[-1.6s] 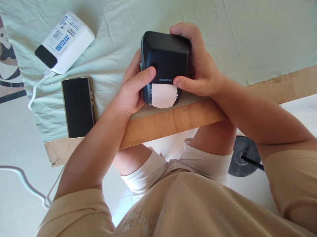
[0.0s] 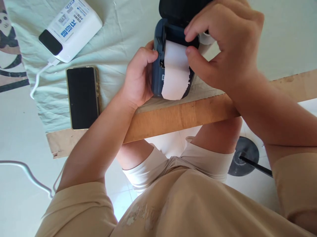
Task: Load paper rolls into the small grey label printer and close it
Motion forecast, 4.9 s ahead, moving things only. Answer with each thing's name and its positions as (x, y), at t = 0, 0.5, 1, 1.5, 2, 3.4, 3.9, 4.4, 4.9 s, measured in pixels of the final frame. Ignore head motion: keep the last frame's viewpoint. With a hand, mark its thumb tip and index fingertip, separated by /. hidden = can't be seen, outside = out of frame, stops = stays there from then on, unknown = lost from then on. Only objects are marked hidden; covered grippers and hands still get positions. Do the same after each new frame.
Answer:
thick white paper roll with narrow core: (176, 58) (179, 56) (252, 7) (229, 12) (232, 5) stops
thin white paper roll with wide black core: (207, 41) (207, 41) (207, 41) (207, 41) (207, 41) (204, 39) (204, 40) (221, 29) (213, 46)
left hand: (160, 45)/(157, 55) (157, 51)/(160, 52) (160, 45)/(160, 39) (158, 45)/(159, 48) (158, 45)/(158, 50) (159, 46)/(164, 49) stops
right hand: (186, 54)/(181, 45) (190, 63)/(178, 45) outside (228, 23)/outside (245, 18)/outside (196, 57)/(188, 37) (197, 63)/(192, 40) (217, 41)/(209, 20) (209, 47)/(199, 36)

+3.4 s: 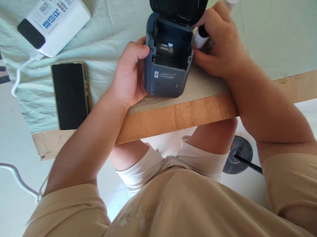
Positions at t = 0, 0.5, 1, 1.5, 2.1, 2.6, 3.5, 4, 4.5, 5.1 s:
thin white paper roll with wide black core: (200, 38) (200, 39) (217, 26) (208, 45) (218, 16) (176, 37) (172, 58) (169, 71) (167, 84) (168, 84)
left hand: (151, 43)/(156, 46) (153, 43)/(157, 45) (153, 43)/(159, 45) (152, 44)/(158, 46) (153, 47)/(160, 45) (163, 52)/(163, 43) (168, 67)/(163, 35) (170, 67)/(158, 35) (171, 54)/(165, 44) (168, 51)/(166, 42)
right hand: (192, 56)/(184, 34) (193, 62)/(187, 38) (213, 40)/(205, 17) (205, 46)/(194, 34) (210, 20)/(218, 11) (170, 55)/(180, 47) (189, 24)/(173, 58) (185, 50)/(175, 30) (174, 69)/(171, 23) (178, 76)/(171, 21)

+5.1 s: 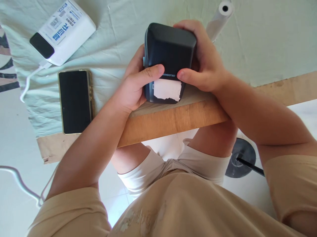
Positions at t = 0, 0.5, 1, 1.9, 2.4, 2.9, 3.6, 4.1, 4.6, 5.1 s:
small grey label printer: (168, 63) (168, 62) (168, 62) (173, 69) (174, 71) (169, 64) stops
thick white paper roll with narrow core: (219, 20) (219, 20) (219, 20) (219, 20) (219, 20) (219, 20) (219, 20) (219, 25) (220, 24) (224, 2)
thin white paper roll with wide black core: (167, 89) (170, 80) (166, 81) (178, 73) (180, 72) (226, 17) (197, 38) (197, 41) stops
left hand: (167, 59)/(165, 51) (146, 45)/(165, 49) (151, 44)/(165, 51) (170, 50)/(173, 63) (170, 51)/(171, 67) (159, 58)/(159, 59) (161, 58)/(160, 57) (157, 55)/(159, 56) stops
right hand: (177, 81)/(169, 32) (175, 67)/(170, 33) (174, 80)/(167, 30) (180, 65)/(175, 65) (176, 82)/(177, 58) (223, 0)/outside (187, 58)/(194, 36) (212, 33)/(209, 9) (220, 42)/(211, 21) (223, 2)/outside

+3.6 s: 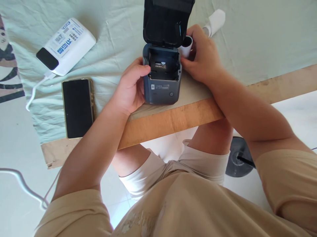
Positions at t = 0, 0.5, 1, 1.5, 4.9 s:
thick white paper roll with narrow core: (214, 23) (204, 35) (206, 34) (202, 22) (210, 24)
left hand: (154, 66)/(154, 65) (151, 63)/(153, 64) (152, 64)/(153, 65) (153, 63)/(153, 65) (151, 54)/(152, 61)
right hand: (180, 63)/(184, 44) (201, 40)/(197, 20) (209, 47)/(200, 29) (205, 17)/(212, 6) (208, 0)/outside

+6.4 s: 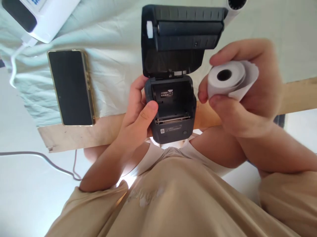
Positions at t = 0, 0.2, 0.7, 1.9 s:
small grey label printer: (171, 104) (170, 105) (168, 106) (177, 99)
thick white paper roll with narrow core: (230, 80) (206, 95) (176, 102) (179, 118)
left hand: (149, 100)/(152, 81) (151, 97)/(152, 81) (153, 97)/(156, 79) (169, 135)/(154, 72)
right hand: (207, 103)/(205, 74) (191, 108)/(182, 85) (188, 103)/(181, 109) unknown

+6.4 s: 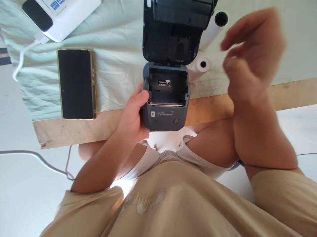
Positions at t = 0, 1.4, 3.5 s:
small grey label printer: (166, 92) (167, 93) (167, 99)
thin white paper roll with wide black core: (215, 28) hidden (165, 129)
left hand: (140, 74)/(160, 87) (155, 84)/(157, 83) (158, 96)/(158, 81)

